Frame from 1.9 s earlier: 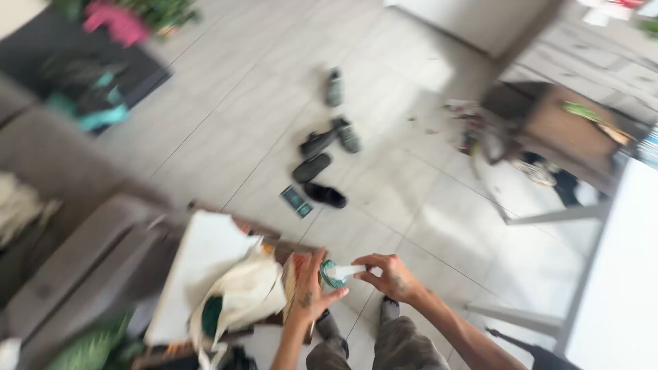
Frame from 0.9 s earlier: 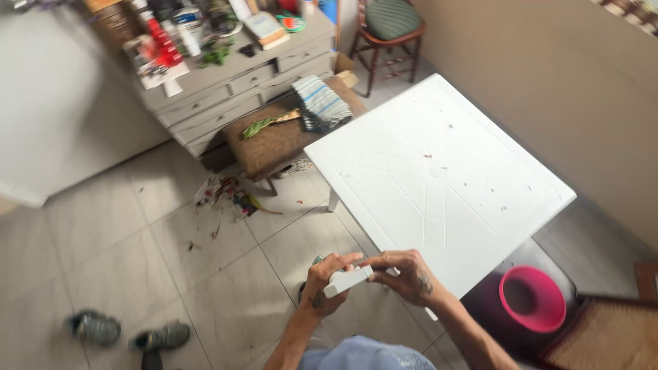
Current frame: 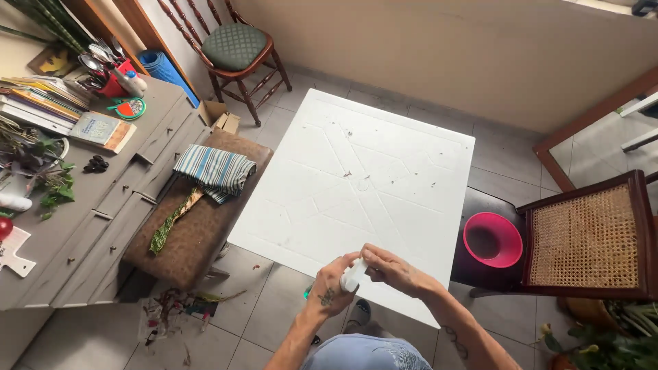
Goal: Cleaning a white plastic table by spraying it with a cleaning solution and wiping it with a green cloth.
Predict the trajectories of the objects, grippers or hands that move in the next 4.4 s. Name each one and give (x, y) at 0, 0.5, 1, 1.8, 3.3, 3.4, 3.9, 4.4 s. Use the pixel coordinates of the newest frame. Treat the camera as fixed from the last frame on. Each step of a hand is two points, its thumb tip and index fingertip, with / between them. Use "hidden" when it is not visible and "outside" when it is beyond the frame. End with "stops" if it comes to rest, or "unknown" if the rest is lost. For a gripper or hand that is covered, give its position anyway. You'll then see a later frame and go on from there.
green spray bottle with white trigger: (339, 283) (322, 267) (307, 204) (297, 288) (340, 257) (337, 255) (315, 262) (238, 283)
left hand: (354, 279)/(365, 255) (337, 227)/(340, 221) (312, 158)/(309, 160) (326, 269)/(321, 269) (350, 248)/(361, 232) (351, 249)/(361, 234) (339, 248)/(342, 250) (230, 268)/(234, 257)
right hand: (364, 253)/(372, 268) (374, 219)/(369, 241) (394, 246)/(389, 265) (399, 272)/(407, 287) (366, 224)/(361, 232) (366, 220)/(366, 234) (344, 228)/(356, 241) (217, 253)/(231, 261)

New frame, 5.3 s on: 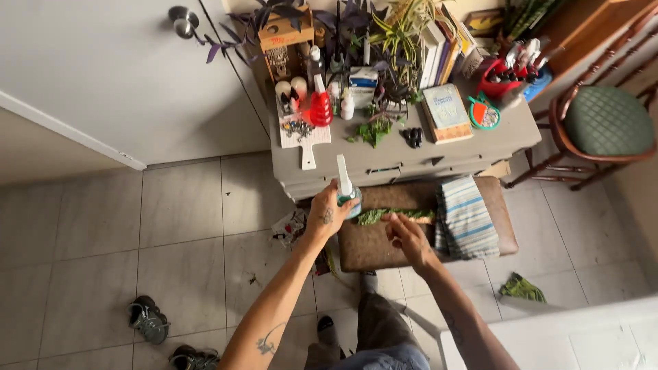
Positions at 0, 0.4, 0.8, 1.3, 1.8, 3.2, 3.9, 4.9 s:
green spray bottle with white trigger: (347, 197) (343, 153) stops
left hand: (360, 199)/(343, 185) (351, 153)/(338, 141) (358, 143)/(348, 130) (397, 204)/(403, 203) outside outside (388, 251)/(389, 250) (384, 196)/(385, 200)
right hand: (394, 216)/(383, 222) (400, 185)/(390, 193) (361, 135)/(360, 138) (406, 198)/(398, 201) outside outside (410, 245)/(415, 248) (406, 150)/(400, 142)

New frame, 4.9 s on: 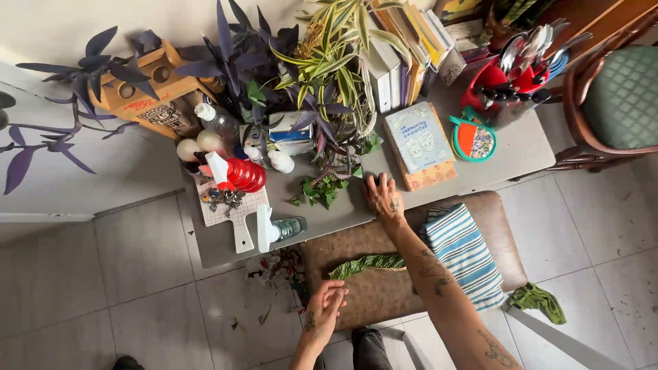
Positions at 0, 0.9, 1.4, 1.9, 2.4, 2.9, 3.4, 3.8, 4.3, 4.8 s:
handful of small black stones: (376, 183) outside outside outside outside outside hidden outside outside outside
left hand: (340, 290)/(345, 285) outside outside outside outside outside outside outside outside outside
right hand: (375, 190)/(366, 180) outside outside outside outside outside unknown

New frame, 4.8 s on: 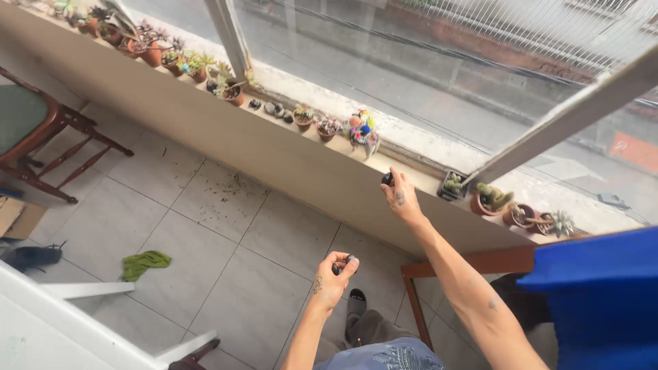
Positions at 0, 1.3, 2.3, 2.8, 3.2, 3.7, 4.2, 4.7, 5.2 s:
handful of small black stones: (340, 265) (356, 183) (360, 187) (361, 193) (371, 194) hidden hidden hidden (373, 196)
small black oval stone: (388, 179) (382, 154) stops
left hand: (357, 259)/(353, 261) (370, 184)/(364, 186) (376, 187)/(372, 190) (365, 171)/(373, 188) (374, 171)/(384, 189) (377, 185)/(379, 197) (372, 188)/(375, 201) (372, 183)/(376, 196) (378, 184)/(384, 191)
right hand: (383, 185)/(390, 169) (378, 175)/(380, 171) (384, 177)/(391, 168) (388, 170)/(395, 165) (375, 191)/(375, 188) (395, 176)/(403, 180) (393, 178)/(399, 179) (395, 169)/(396, 174) (374, 198)/(381, 180)

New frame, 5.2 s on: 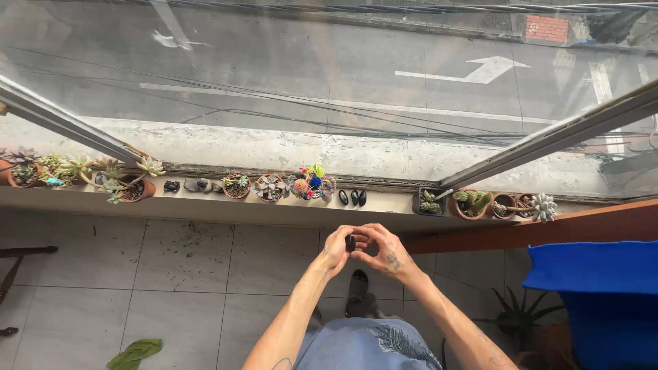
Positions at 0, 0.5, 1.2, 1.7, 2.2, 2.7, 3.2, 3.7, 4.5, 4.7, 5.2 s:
small black oval stone: hidden hidden (352, 247) (365, 233) (382, 201) (380, 199) (380, 200) hidden hidden hidden hidden
left hand: (351, 227)/(360, 232) (356, 238)/(359, 241) (355, 241)/(359, 240) (369, 237)/(367, 228) (368, 246)/(367, 244) (355, 252)/(356, 247) (317, 257)/(321, 262) (273, 359)/(269, 344) outside outside outside
right hand: (354, 254)/(353, 228) (372, 211)/(377, 199) (372, 208)/(376, 193) (369, 245)/(364, 225) (379, 209)/(384, 194) (375, 208)/(382, 193) (329, 237)/(343, 261) (284, 285)/(277, 281) outside outside (197, 360)/(210, 348)

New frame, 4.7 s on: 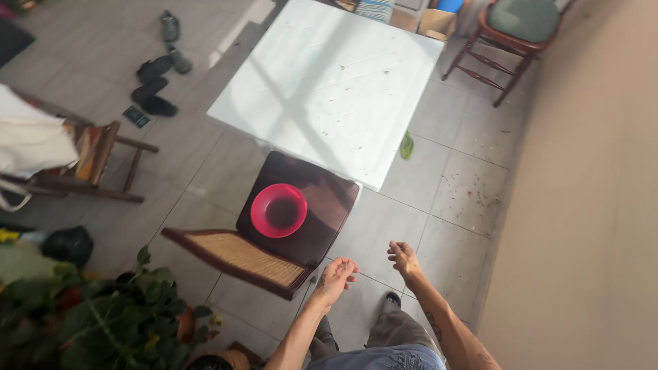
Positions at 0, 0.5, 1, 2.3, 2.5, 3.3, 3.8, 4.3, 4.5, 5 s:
green cloth: (406, 146) (406, 146) (406, 146) (443, 110) (483, 91) (426, 56) (447, 14) (409, 48) (400, 60) (389, 83)
left hand: (351, 264)/(354, 269) (423, 192)/(425, 198) (441, 136)/(441, 148) (438, 122)/(433, 111) (462, 99)/(453, 89) (427, 68)/(420, 74) (458, 26)/(453, 36) (428, 39)/(415, 54) (418, 48)/(411, 55) (390, 82)/(387, 95)
right hand: (393, 242)/(391, 247) (471, 204)/(468, 212) (458, 146)/(456, 156) (450, 107)/(451, 107) (467, 68)/(463, 65) (431, 33)/(427, 35) outside (409, 38)/(404, 39) (412, 47)/(400, 47) (386, 84)/(374, 91)

